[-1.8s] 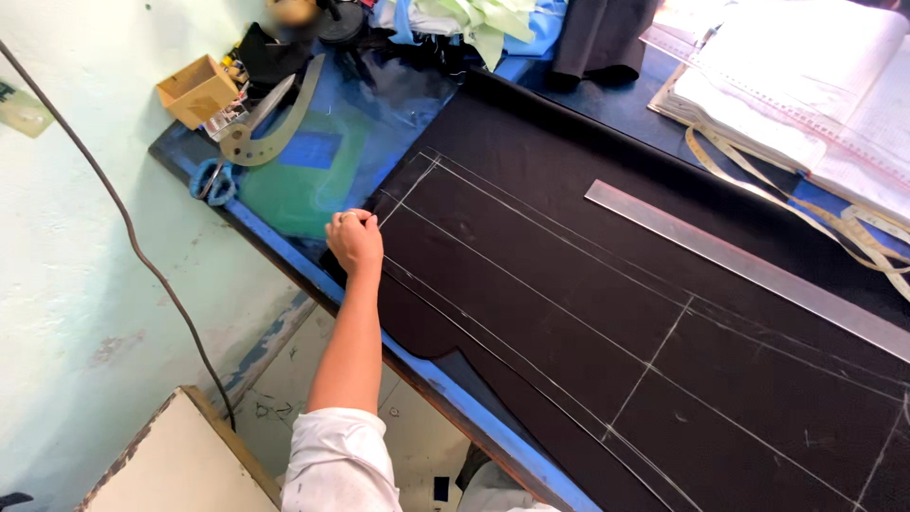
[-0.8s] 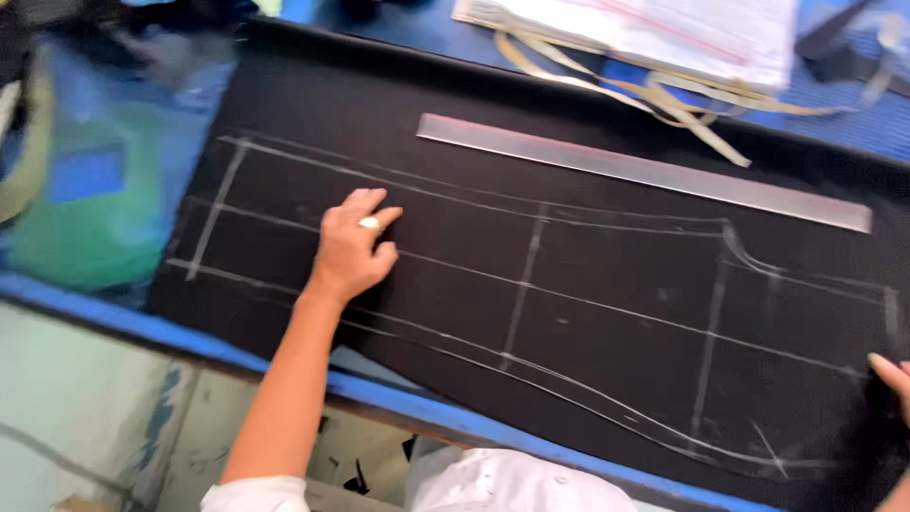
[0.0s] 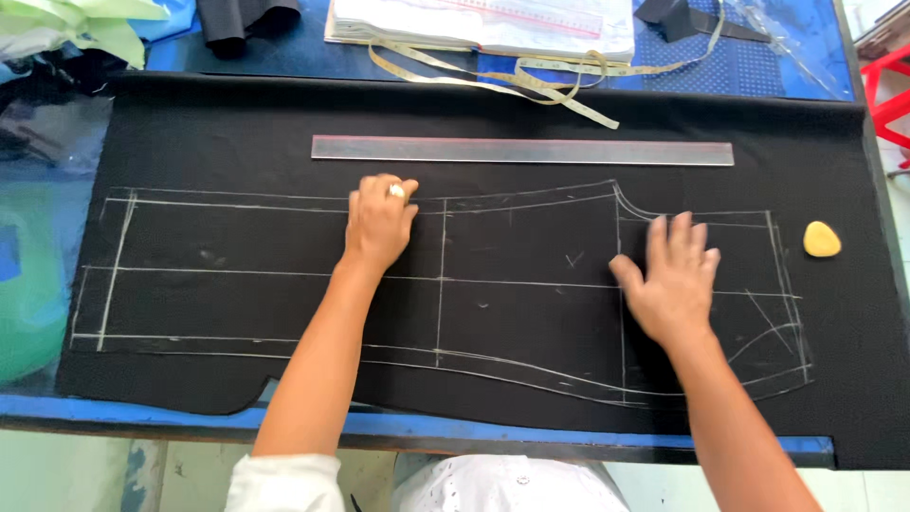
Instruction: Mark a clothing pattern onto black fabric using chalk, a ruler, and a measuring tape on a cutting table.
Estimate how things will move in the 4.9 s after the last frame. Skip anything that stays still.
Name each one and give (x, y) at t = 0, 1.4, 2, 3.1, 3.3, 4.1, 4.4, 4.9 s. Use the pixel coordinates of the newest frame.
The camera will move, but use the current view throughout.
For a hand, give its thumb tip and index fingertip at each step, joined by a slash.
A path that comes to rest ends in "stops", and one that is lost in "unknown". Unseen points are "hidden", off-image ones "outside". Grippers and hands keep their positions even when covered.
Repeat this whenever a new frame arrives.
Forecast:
long clear ruler with pink edge: (522, 151) (522, 151) (522, 151) (442, 256) (428, 274) (560, 259) (713, 298) (761, 312)
left hand: (417, 211)/(414, 188) (417, 271)/(395, 222) (499, 280)/(467, 226) (330, 247)/(289, 223) (216, 251)/(165, 237) (559, 252)/(544, 226) (717, 266)/(692, 256) (774, 281)/(739, 267)
right hand: (619, 260)/(658, 222) (718, 343)/(713, 329) (751, 299)/(784, 269) unknown

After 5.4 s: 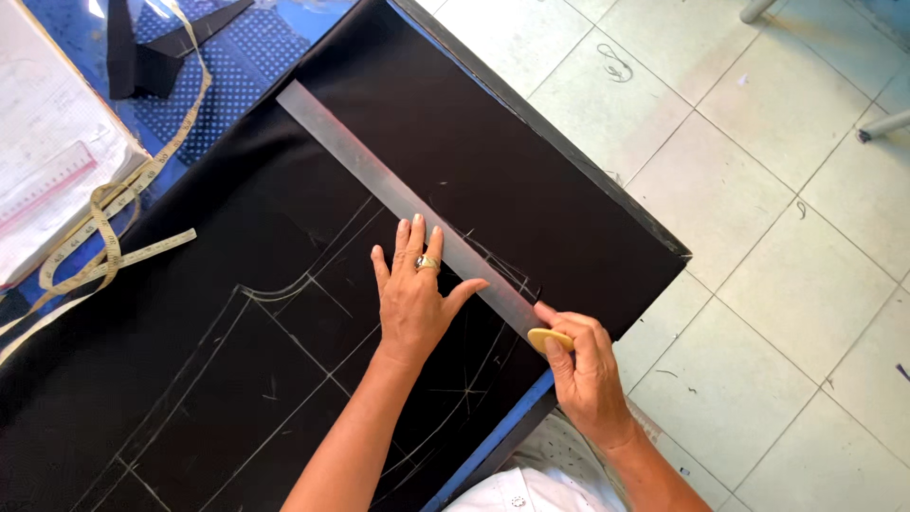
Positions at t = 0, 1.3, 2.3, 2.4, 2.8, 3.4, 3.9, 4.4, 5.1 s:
long clear ruler with pink edge: (458, 256) (460, 245) (466, 253) (462, 249) (450, 234) (474, 262) (203, 271) (210, 347) (254, 251)
yellow tailor's chalk: (550, 341) (573, 320) (543, 244) (486, 207) (387, 129) (657, 361) (546, 314) (451, 155) (542, 284)
left hand: (484, 281)/(436, 229) (491, 276)/(451, 228) (468, 257)/(446, 226) (467, 252)/(434, 210) (467, 250)/(422, 202) (468, 251)/(423, 201) (219, 206)/(208, 183) (283, 268)/(271, 274) (158, 162)/(150, 161)
right hand: (548, 342)/(544, 326) (572, 312)/(565, 318) (534, 249)/(545, 221) (481, 213)/(488, 189) (381, 135)/(382, 114) (650, 350)/(649, 362) (535, 313)/(533, 309) (443, 166)/(463, 177) (532, 286)/(525, 280)

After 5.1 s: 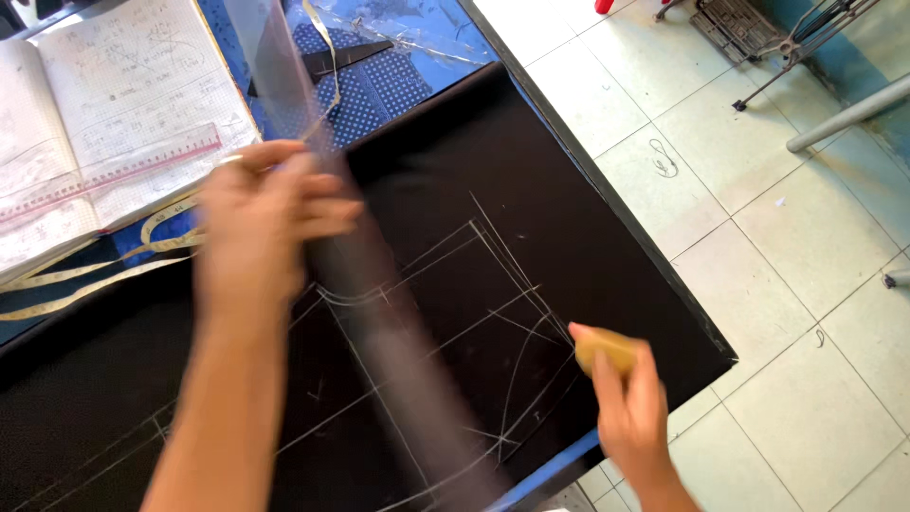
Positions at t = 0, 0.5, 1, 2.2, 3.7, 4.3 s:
long clear ruler with pink edge: (348, 256) (551, 306) (539, 294) (423, 451) (432, 385) (428, 380)
yellow tailor's chalk: (607, 351) (690, 446) (546, 228) (645, 357) (565, 296) (564, 268)
left hand: (317, 165)/(308, 162) (529, 271)/(505, 225) (545, 294)/(510, 228) (445, 468)/(444, 429) (533, 381)/(480, 361) (593, 338)/(540, 310)
right hand: (600, 351)/(590, 344) (693, 445)/(680, 448) (542, 237)/(550, 242) (642, 361)/(637, 363) (556, 302)/(553, 295) (561, 272)/(559, 269)

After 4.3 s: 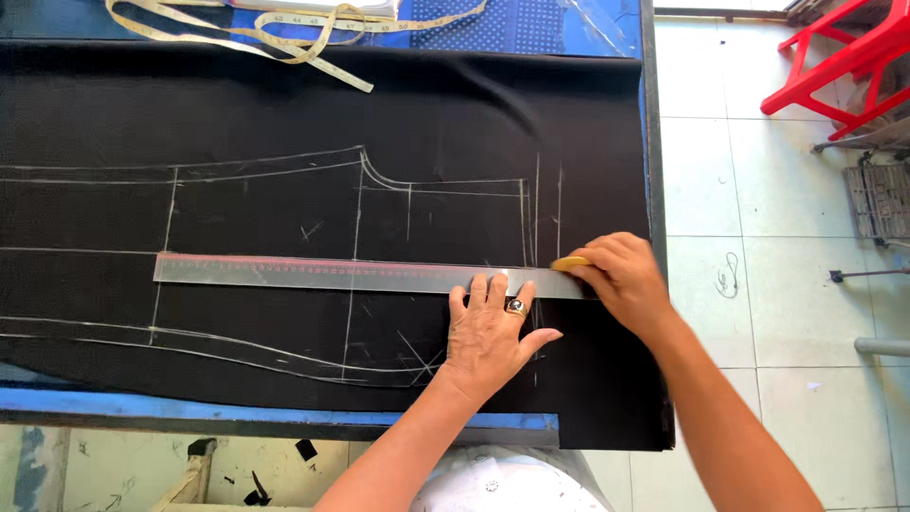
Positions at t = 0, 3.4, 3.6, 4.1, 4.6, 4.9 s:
long clear ruler with pink edge: (398, 277) (319, 359) (333, 363) (333, 362) (378, 359) (488, 358)
yellow tailor's chalk: (572, 263) hidden (361, 469) (359, 463) (422, 474) (533, 471)
left hand: (556, 335)/(527, 286) (342, 252)/(345, 206) (340, 257)/(345, 204) (337, 293)/(340, 192) (373, 292)/(371, 189) (487, 284)/(481, 221)

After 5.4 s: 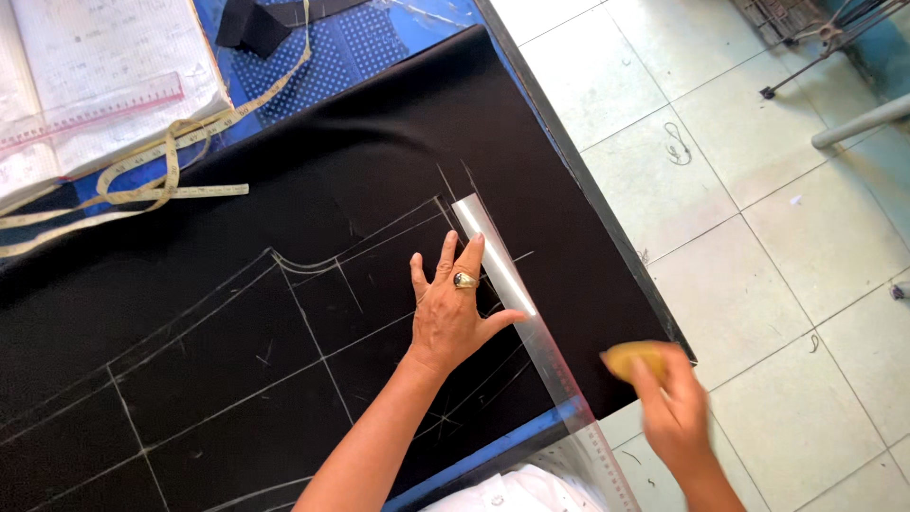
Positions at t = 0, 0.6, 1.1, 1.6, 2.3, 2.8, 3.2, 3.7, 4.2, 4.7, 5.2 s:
long clear ruler with pink edge: (546, 356) (546, 356) (545, 355) (545, 350) (531, 357) (519, 370) (358, 334) (271, 326) (292, 307) (270, 317) (281, 310)
yellow tailor's chalk: (636, 361) (544, 260) (531, 226) (504, 210) (486, 224) (503, 269) (517, 308) (482, 270) (484, 269) (481, 270) (455, 248)
left hand: (526, 317)/(480, 240) (524, 322)/(483, 238) (529, 323)/(492, 253) (527, 323)/(492, 254) (513, 333)/(474, 247) (519, 340)/(510, 344) (377, 355)/(370, 326) (285, 335)/(273, 311) (272, 327)/(271, 314) (385, 332)/(348, 294) (412, 326)/(362, 290)
right hand: (631, 362)/(619, 355) (544, 253)/(532, 261) (522, 228)/(524, 225) (502, 213)/(499, 207) (494, 217)/(496, 216) (635, 404)/(639, 392) (512, 311)/(506, 292) (477, 270)/(480, 249) (478, 269)/(483, 257) (479, 269)/(475, 250) (450, 251)/(455, 252)

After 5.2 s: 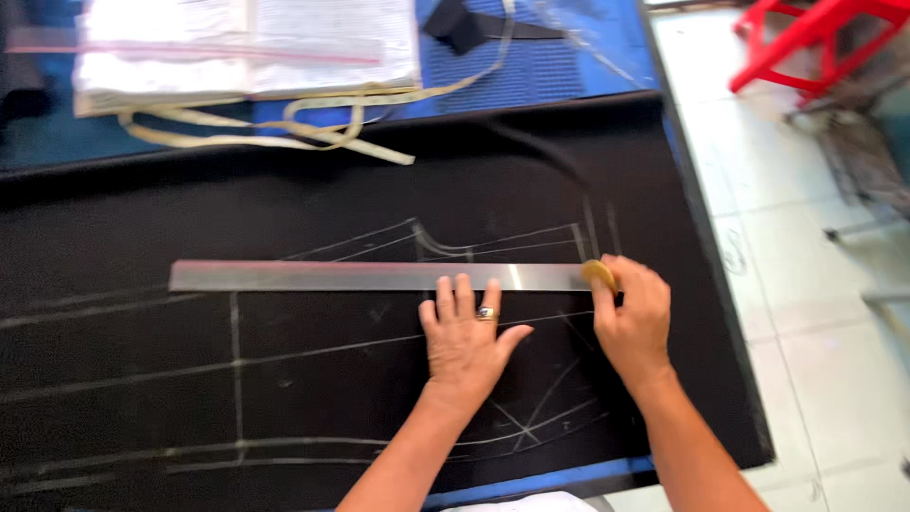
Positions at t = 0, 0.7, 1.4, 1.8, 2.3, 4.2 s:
yellow tailor's chalk: (599, 274) (416, 249) (564, 212) (420, 202) (435, 245) (557, 355)
right hand: (592, 275)/(598, 278) (423, 249)/(412, 240) (571, 213)/(566, 193) (420, 201)/(413, 183) (437, 246)/(425, 241) (541, 145)/(547, 126)

